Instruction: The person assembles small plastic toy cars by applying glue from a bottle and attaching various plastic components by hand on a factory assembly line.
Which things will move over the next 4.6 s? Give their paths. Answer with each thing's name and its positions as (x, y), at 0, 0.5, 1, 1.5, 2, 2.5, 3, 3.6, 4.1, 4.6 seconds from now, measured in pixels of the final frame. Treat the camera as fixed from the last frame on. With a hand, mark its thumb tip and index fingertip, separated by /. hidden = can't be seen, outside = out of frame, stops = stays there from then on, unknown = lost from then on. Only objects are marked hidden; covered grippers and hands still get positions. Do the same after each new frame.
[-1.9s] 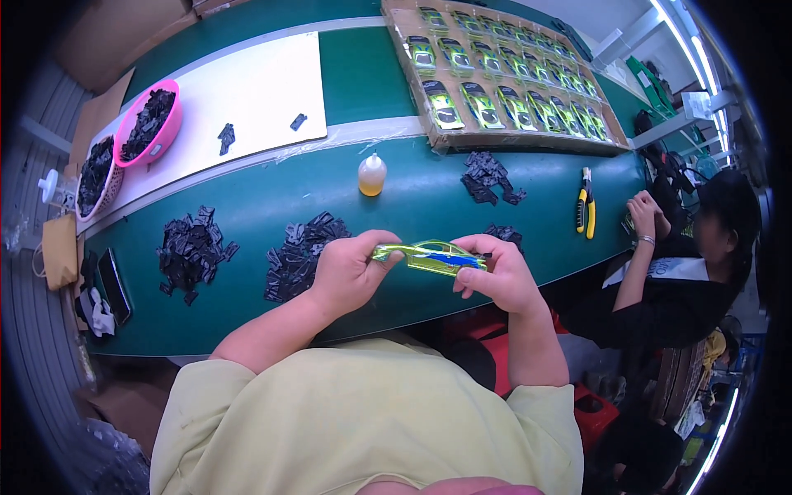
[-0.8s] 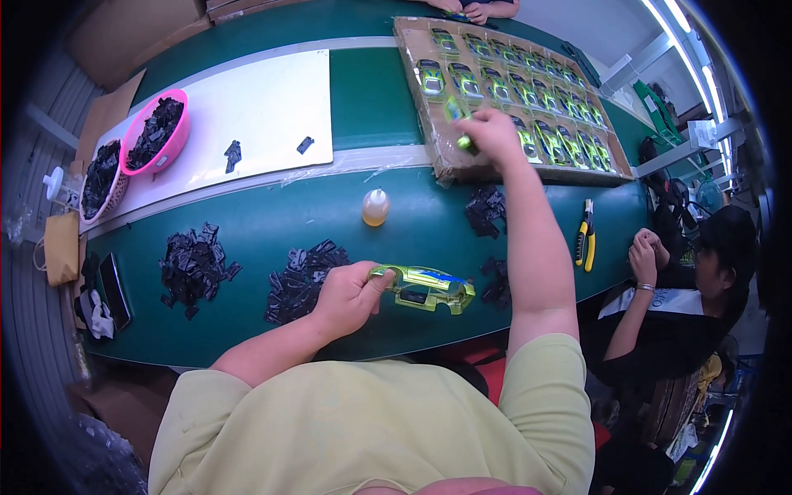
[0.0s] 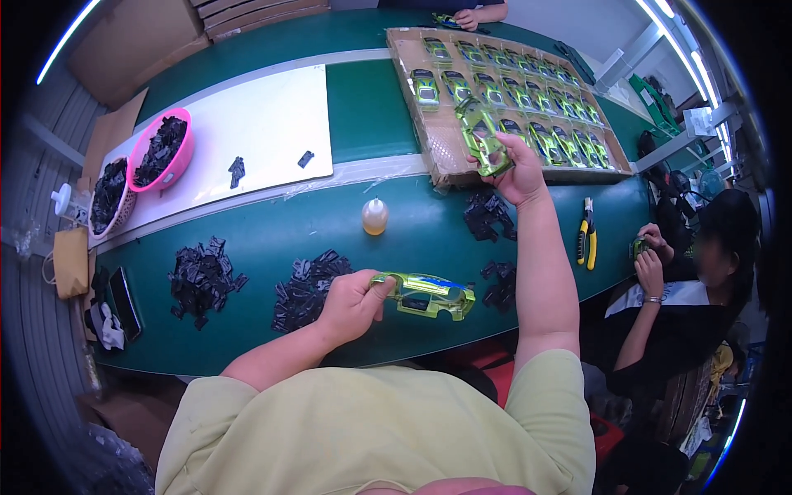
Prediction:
green toy car shell with blue stripe: (424, 296) (427, 297) (428, 300) (410, 270) (434, 263) (468, 81) outside hidden hidden hidden
green toy car shell: (483, 136) (439, 131) (437, 132) (443, 142) stops
left hand: (391, 278)/(388, 294) (387, 280)/(386, 296) (386, 280)/(388, 294) (367, 257)/(378, 277) (383, 276)/(394, 281) (390, 280)/(401, 282) (391, 278)/(402, 283) (399, 277)/(409, 283) stops
right hand: (498, 130)/(473, 133) (436, 141)/(455, 144) (436, 140)/(453, 145) (451, 174)/(449, 170) (480, 235)/(465, 235) (500, 95)/(482, 101) (500, 66)/(483, 78) (554, 248)/(550, 248) (550, 245)/(546, 246) (547, 246)/(544, 246)

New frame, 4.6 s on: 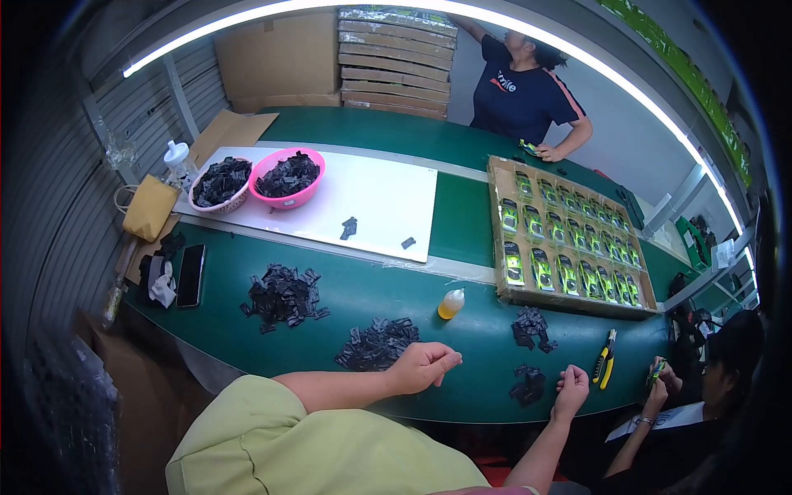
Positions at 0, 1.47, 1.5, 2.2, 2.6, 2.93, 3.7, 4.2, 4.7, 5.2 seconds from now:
green toy car shell: (514, 262) (514, 262) (514, 262) (515, 252) (542, 306) (466, 402) (463, 398) (460, 397) (457, 396) (449, 394)
small black plastic window piece: hidden hidden hidden hidden hidden hidden hidden (546, 385) (480, 387) (458, 385)
left hand: (457, 357)/(457, 365) (462, 374)/(460, 379) (463, 376)/(461, 381) (468, 410)/(461, 401) (473, 398)/(476, 379) (453, 417)/(468, 400) (441, 400)/(446, 394) (447, 395)/(456, 379) (448, 380)/(459, 373) (448, 383)/(458, 373)
right hand: (570, 366)/(568, 366) (568, 338)/(568, 337) (567, 329)/(567, 327) (512, 259)/(529, 265) (548, 330)/(559, 325) (470, 419)/(472, 413) (529, 386)/(538, 391) (544, 388)/(545, 389) (488, 397)/(487, 385) (465, 394)/(466, 388)

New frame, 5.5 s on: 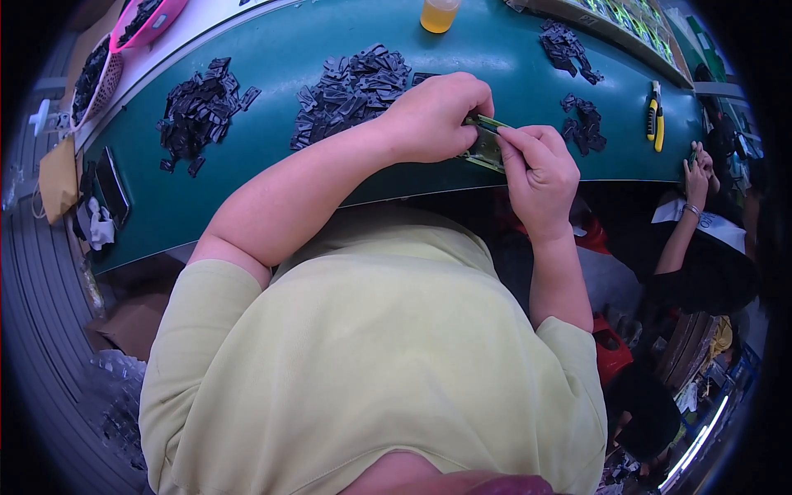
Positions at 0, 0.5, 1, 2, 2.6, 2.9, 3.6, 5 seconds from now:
small black plastic window piece: hidden hidden hidden hidden hidden hidden (592, 73) (479, 158)
left hand: (471, 128)/(479, 113) (472, 127)/(477, 111) (475, 122)/(477, 108) (474, 123)/(478, 111) (475, 125)/(481, 115) (475, 128)/(481, 122) (474, 163)/(482, 113) (462, 160)/(500, 126)
right hand: (506, 141)/(506, 133) (503, 137)/(506, 133) (502, 131)/(508, 123) (504, 134)/(505, 126) (503, 133)/(512, 133) (500, 139)/(508, 140) (583, 77)/(588, 73) (494, 164)/(491, 157)

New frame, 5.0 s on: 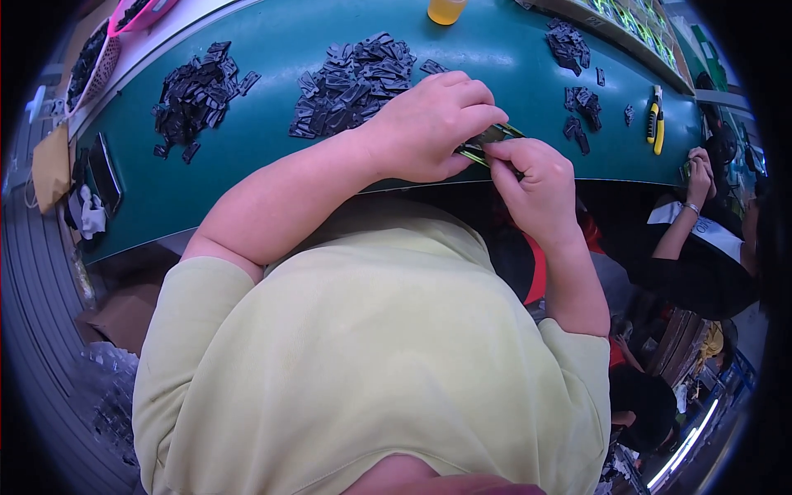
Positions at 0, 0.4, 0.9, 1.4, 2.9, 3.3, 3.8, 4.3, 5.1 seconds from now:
green toy car shell: (485, 141) (481, 140) (481, 142) (480, 151) (469, 155) (467, 146) (472, 138) (482, 151) (478, 153)
yellow-handled cutting pliers: (656, 120) (656, 120) (656, 120) (656, 93) (634, 79) (639, 78) (685, 121) (694, 121) (694, 121)
small pile of black plastic parts: (582, 115) (582, 115) (582, 115) (582, 115) (663, 138) (663, 151) stops
pile of black plastic parts: (568, 46) (568, 46) (568, 46) (568, 46) (568, 46) (568, 46) (568, 46) (560, 38) (583, 59)
left hand: (463, 153)/(503, 120) (452, 155)/(460, 145) (450, 155)/(457, 145) (447, 163)/(459, 150) (437, 170)/(455, 154) (437, 163)/(457, 147) (442, 154)/(462, 134) (448, 167)/(463, 152) (450, 169)/(460, 154)
right hand: (495, 158)/(492, 151) (509, 156)/(501, 146) (607, 116)/(610, 108) (639, 95)/(644, 109) (665, 132)/(672, 133) (641, 89)/(639, 104) (680, 123)/(680, 126) (536, 39)/(566, 29) (561, 52)/(566, 40)

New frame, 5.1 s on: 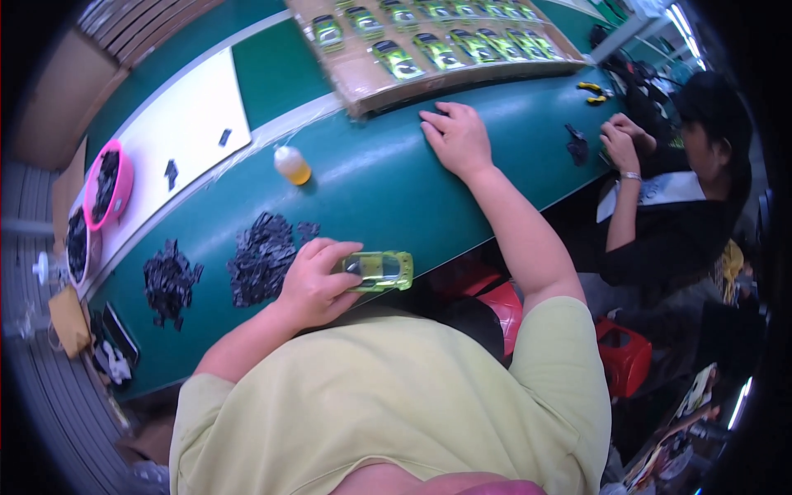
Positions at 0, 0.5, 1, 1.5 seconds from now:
pile of black plastic parts: (443, 124) (542, 98) (553, 84) (546, 95)
right hand: (424, 128)/(426, 113) (534, 86)/(534, 84) (554, 75)/(566, 75) (560, 124)/(565, 128)

